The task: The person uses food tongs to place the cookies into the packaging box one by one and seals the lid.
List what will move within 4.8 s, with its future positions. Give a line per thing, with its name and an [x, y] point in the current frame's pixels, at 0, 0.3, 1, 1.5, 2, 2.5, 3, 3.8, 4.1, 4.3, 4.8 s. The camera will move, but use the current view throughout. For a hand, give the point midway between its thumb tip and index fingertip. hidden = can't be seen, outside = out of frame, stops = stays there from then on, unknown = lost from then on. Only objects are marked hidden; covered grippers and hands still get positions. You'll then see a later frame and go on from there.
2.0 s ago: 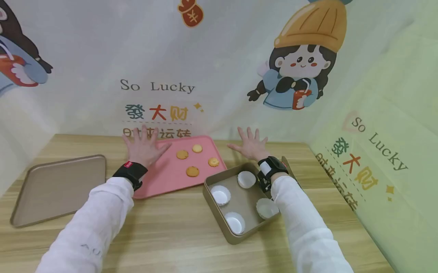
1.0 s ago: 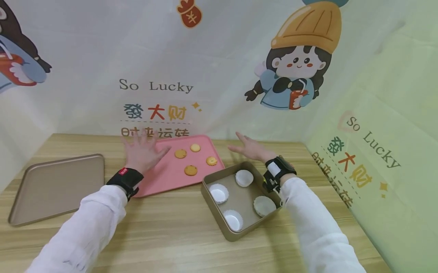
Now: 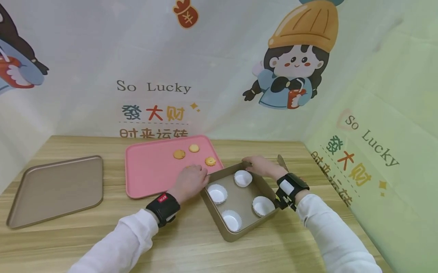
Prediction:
square brown metal box: [240, 201] [235, 204] [223, 212] [206, 218] stops
brown food tongs: [283, 164] [283, 164] [283, 164] [283, 164] [283, 164] [283, 164] [283, 164] [270, 166] [237, 153] [216, 155] [205, 161]
left hand: [202, 174] [200, 174] [192, 175] [180, 179] [173, 186] [171, 197] stops
right hand: [235, 162] [238, 166] [235, 174] [226, 179] [225, 180] [225, 176] [266, 166] [270, 167] [248, 157] [232, 158] [223, 166]

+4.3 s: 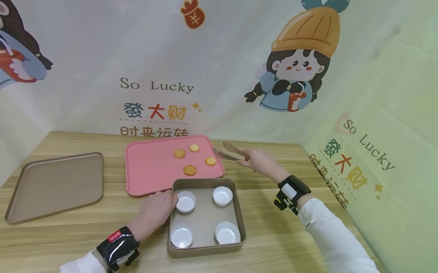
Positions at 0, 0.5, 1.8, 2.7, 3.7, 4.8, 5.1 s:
brown food tongs: [235, 154] [221, 161] [219, 159] [203, 192] [196, 193] [200, 163] [199, 164]
golden cookie with pale center: [211, 161] [211, 161] [210, 158] [190, 192] [184, 199] stops
right hand: [233, 158] [223, 166] [222, 165] [215, 191] [206, 194] [209, 168] [207, 169]

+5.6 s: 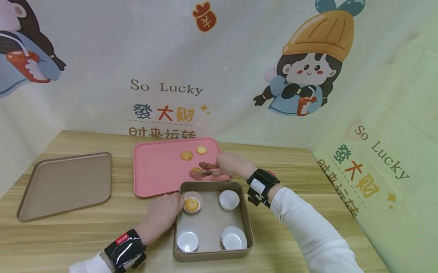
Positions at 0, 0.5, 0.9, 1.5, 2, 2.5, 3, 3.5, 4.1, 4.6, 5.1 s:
brown food tongs: [209, 170] [209, 169] [215, 164] [238, 184] [239, 193] [238, 196] [238, 194] [235, 172] [205, 150] [197, 153] [196, 155]
brown chocolate chip cookie: [196, 171] [198, 169] [202, 163] [225, 185] [231, 194] [229, 198] [227, 201] stops
right hand: [212, 172] [213, 171] [217, 167] [245, 183] [247, 190] [244, 192] [244, 191] [238, 176] [209, 156] [201, 157] [198, 159]

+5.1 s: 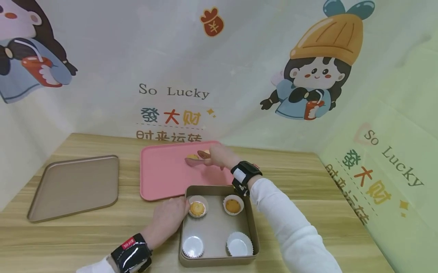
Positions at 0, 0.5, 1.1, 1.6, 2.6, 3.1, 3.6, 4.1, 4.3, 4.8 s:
brown food tongs: [202, 158] [202, 159] [205, 161] [207, 162] [222, 166] [224, 219] [211, 236] [212, 232] [217, 204] [218, 157]
brown chocolate chip cookie: [193, 158] [194, 157] [196, 160] [198, 161] [204, 163] [202, 221] [193, 240] stops
right hand: [204, 162] [205, 164] [207, 165] [211, 166] [223, 170] [231, 215] [223, 230] [221, 225] [223, 202] [221, 163]

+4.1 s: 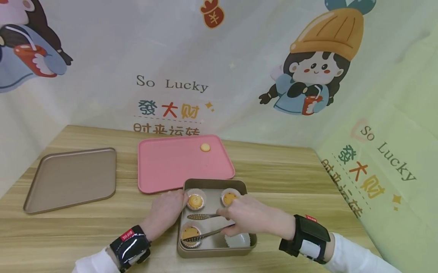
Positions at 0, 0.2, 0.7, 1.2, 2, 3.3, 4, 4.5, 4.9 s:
brown food tongs: [210, 225] [215, 198] [216, 151] [212, 150] [212, 150] [224, 153] [257, 203] [257, 232] [255, 233]
small pale yellow cookie: [205, 147] [205, 147] [205, 147] [205, 147] [207, 147] [217, 150] [238, 199] [238, 231] [237, 232]
right hand: [219, 218] [221, 196] [219, 158] [211, 153] [212, 156] [224, 156] [261, 205] [262, 229] [261, 229]

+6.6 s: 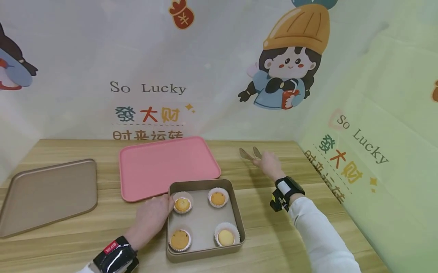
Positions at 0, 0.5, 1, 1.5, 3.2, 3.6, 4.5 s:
flat brown box lid: [50, 196] [50, 196] [50, 196] [50, 196] hidden hidden [192, 162]
brown food tongs: [255, 157] [254, 159] [254, 165] [255, 169] stops
right hand: [249, 162] [249, 165] [246, 172] [231, 179] [228, 197] stops

